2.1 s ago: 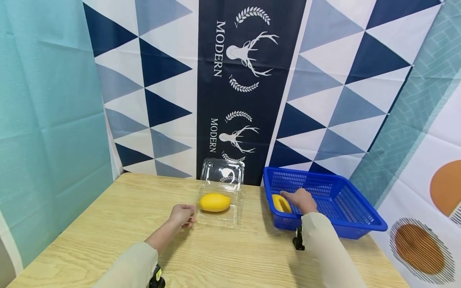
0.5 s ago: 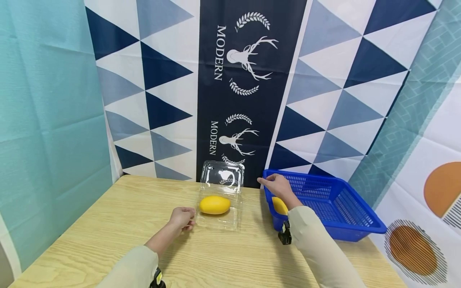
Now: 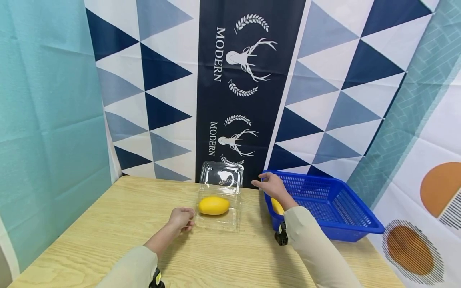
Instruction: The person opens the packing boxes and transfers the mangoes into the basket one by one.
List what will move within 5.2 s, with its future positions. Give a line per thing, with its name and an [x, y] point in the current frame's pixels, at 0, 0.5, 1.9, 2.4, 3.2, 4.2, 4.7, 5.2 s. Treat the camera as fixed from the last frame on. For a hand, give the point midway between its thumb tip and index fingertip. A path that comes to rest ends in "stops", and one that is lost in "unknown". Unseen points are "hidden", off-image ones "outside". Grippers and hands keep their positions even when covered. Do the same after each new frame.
right hand: [263, 180] [258, 183] [228, 197] [226, 202] [225, 205] [222, 205] [223, 205] [226, 201]

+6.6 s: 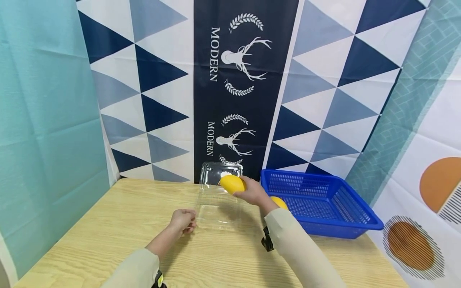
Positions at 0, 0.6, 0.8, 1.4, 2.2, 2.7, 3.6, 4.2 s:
yellow mango: [233, 185] [238, 181] [242, 180] [250, 178] [270, 180] [281, 186] [291, 195] [295, 200]
right hand: [244, 185] [250, 182] [252, 181] [262, 178] [282, 181] [292, 188] [302, 199] [307, 204]

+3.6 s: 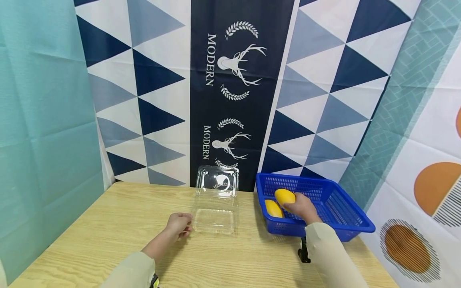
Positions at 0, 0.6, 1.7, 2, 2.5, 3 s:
yellow mango: [285, 198] [290, 203] [287, 210] stops
right hand: [297, 202] [302, 207] [299, 218] [298, 217] [298, 216] [292, 197]

